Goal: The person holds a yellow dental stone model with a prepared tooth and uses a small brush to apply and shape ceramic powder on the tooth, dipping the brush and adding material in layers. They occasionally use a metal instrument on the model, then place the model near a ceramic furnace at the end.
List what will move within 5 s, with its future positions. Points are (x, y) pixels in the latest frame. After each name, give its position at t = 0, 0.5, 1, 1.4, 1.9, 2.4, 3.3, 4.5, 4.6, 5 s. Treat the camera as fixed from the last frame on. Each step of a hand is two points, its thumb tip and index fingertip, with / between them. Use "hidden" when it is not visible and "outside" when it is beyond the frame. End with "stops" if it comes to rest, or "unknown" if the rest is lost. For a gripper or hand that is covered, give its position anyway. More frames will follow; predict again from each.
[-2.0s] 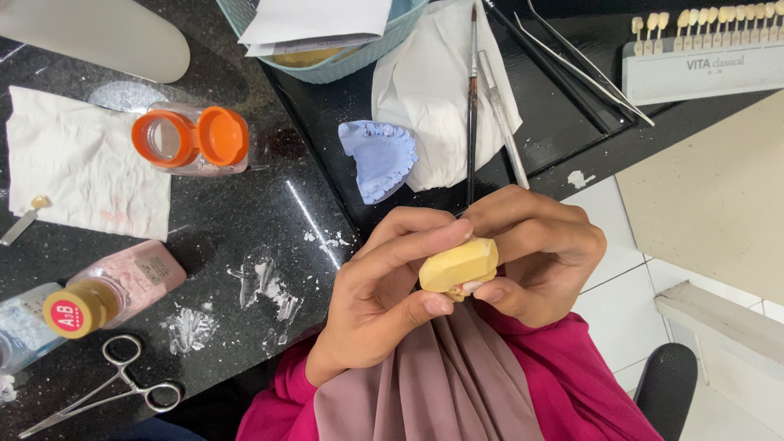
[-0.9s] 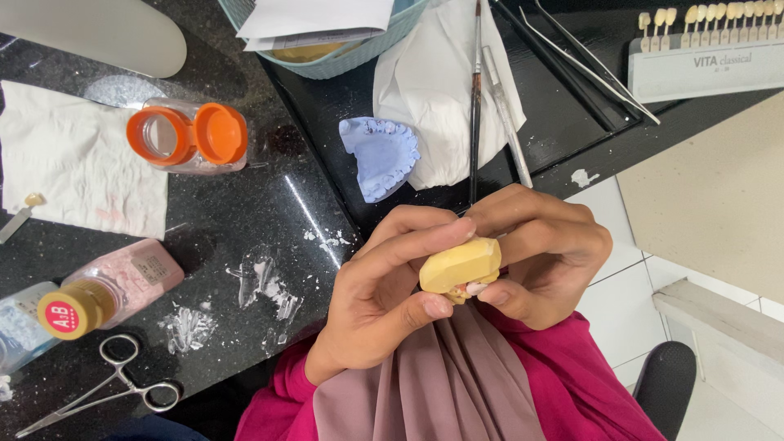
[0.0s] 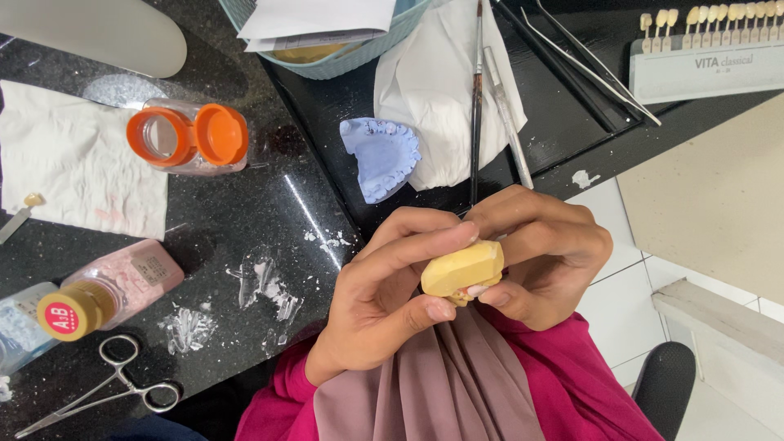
yellow dental stone model: (463, 269) (465, 271) (464, 274) (465, 276) (459, 270) (461, 272) (465, 277) (423, 264) (430, 260) (456, 259)
left hand: (446, 308)/(460, 241) (448, 309)/(462, 245) (453, 313)/(462, 251) (453, 314)/(461, 257) (454, 316)/(455, 245) (453, 318)/(456, 253) (458, 324)/(457, 260) (454, 309)/(374, 242) (440, 302)/(377, 237) (456, 290)/(397, 232)
right hand: (484, 291)/(489, 258) (484, 290)/(489, 257) (485, 294)/(490, 262) (484, 299)/(489, 263) (493, 290)/(486, 249) (483, 287)/(485, 249) (483, 299)/(499, 241) (438, 283)/(470, 232) (447, 278)/(480, 232) (478, 291)/(510, 232)

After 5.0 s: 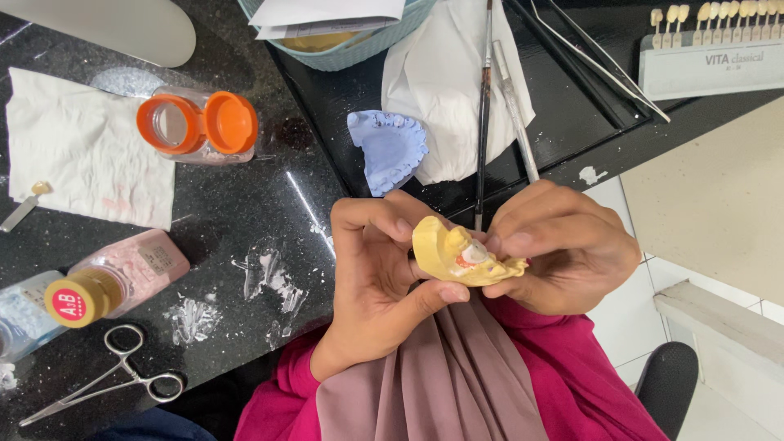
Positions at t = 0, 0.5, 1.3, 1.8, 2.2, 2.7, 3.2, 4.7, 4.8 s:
yellow dental stone model: (461, 255) (460, 254) (461, 256) (465, 251) (455, 235) (446, 245) (431, 238) hidden (465, 129)
small black-handled brush: (484, 108) (484, 108) (484, 108) (484, 108) (484, 108) (484, 108) (484, 108) (291, 299) (185, 244)
left hand: (460, 285)/(402, 227) (460, 286)/(401, 224) (458, 285)/(408, 220) (456, 276)/(419, 218) (456, 287)/(407, 209) (441, 276)/(405, 219) (420, 259)/(390, 210) (428, 181)/(396, 132) (428, 177)/(399, 129)
right hand: (482, 287)/(516, 228) (480, 302)/(493, 226) (478, 311)/(503, 230) (467, 286)/(529, 233) (452, 245)/(496, 244) (463, 265)/(489, 270) (495, 253)/(566, 243) (374, 298)/(354, 296) (289, 283)/(259, 285)

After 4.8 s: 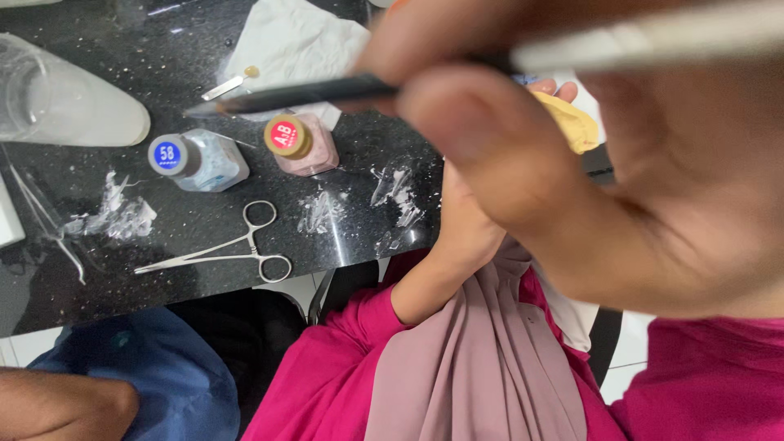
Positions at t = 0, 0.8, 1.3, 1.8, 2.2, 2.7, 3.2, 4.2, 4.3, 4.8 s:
yellow dental stone model: (568, 123) (529, 85) hidden hidden hidden hidden (552, 120) stops
small black-handled brush: (423, 78) hidden hidden hidden hidden (364, 45) (526, 286) (482, 260) stops
left hand: (526, 157)/(504, 118) (525, 110)/(540, 85) (515, 104)/(550, 85) (525, 154)/(508, 124) (510, 139)/(480, 90) (505, 144)/(494, 116) (534, 142)/(512, 102) stops

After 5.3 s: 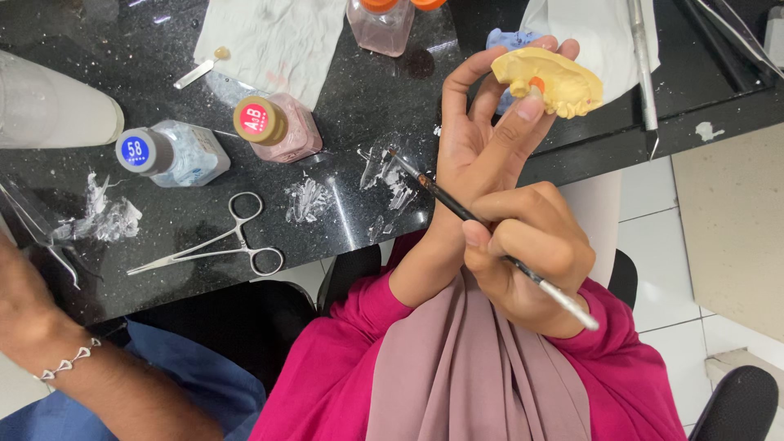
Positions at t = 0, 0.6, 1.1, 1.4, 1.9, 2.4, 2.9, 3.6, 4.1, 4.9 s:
yellow dental stone model: (549, 80) (546, 79) (544, 79) (546, 80) (545, 81) (547, 79) (550, 78) (540, 133) (556, 191) (552, 195)
small black-handled brush: (489, 235) (482, 234) (501, 232) (500, 234) (506, 229) (495, 227) (509, 216) (737, 172) (711, 276) (699, 310)
right hand: (461, 220)/(499, 247) (457, 222)/(496, 239) (466, 215)/(506, 241) (471, 216)/(512, 245) (481, 214)/(519, 235) (467, 212)/(506, 212) (490, 201)/(533, 196) outside (730, 283)/(748, 261) (748, 348)/(676, 278)

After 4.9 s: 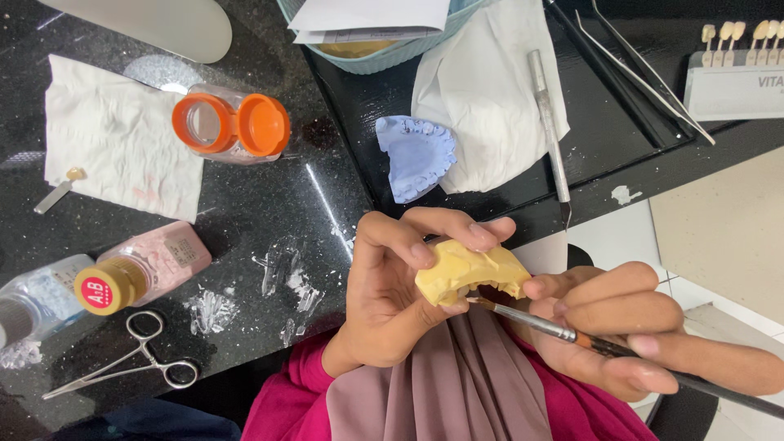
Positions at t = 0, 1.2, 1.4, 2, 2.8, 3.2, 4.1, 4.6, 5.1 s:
yellow dental stone model: (472, 272) (463, 279) (470, 288) (478, 309) stops
small black-handled brush: (631, 355) (665, 361) (667, 356) (622, 377) stops
left hand: (460, 298)/(423, 254) (442, 288)/(432, 225) (443, 294)/(447, 231) (453, 310)/(467, 251) stops
right hand: (672, 398)/(612, 319) (682, 376)/(647, 325) (671, 360)/(677, 331) (603, 387)/(583, 352) (611, 383)/(604, 340) (603, 389)/(588, 356) (603, 385)/(592, 352) stops

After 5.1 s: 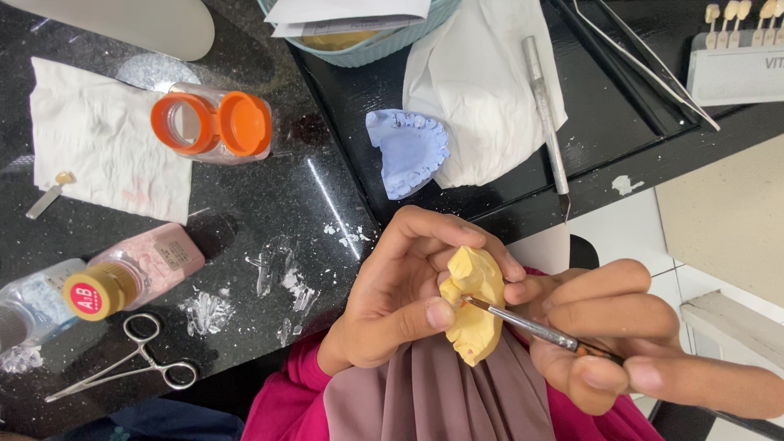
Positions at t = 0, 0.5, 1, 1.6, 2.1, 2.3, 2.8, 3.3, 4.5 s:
yellow dental stone model: (474, 304) (473, 303) (473, 303) (471, 304) (472, 303) (471, 303) (470, 304) (465, 295) (468, 239)
small black-handled brush: (625, 365) (622, 365) (616, 373) (612, 374) (619, 373) (611, 375) (609, 378) (642, 366) (610, 243)
left hand: (449, 307)/(463, 249) (446, 305)/(460, 246) (446, 307)/(460, 243) (446, 310)/(458, 246) (450, 309)/(458, 246) (448, 310)/(456, 247) (448, 308)/(456, 247) (438, 299)/(445, 231) (419, 260)/(428, 220)
right hand: (610, 379)/(594, 343) (607, 378)/(595, 342) (594, 371)/(590, 355) (588, 370)/(582, 365) (600, 374)/(582, 342) (598, 377)/(611, 361) (586, 375)/(610, 362) (606, 372)/(658, 347) (540, 238)/(593, 229)

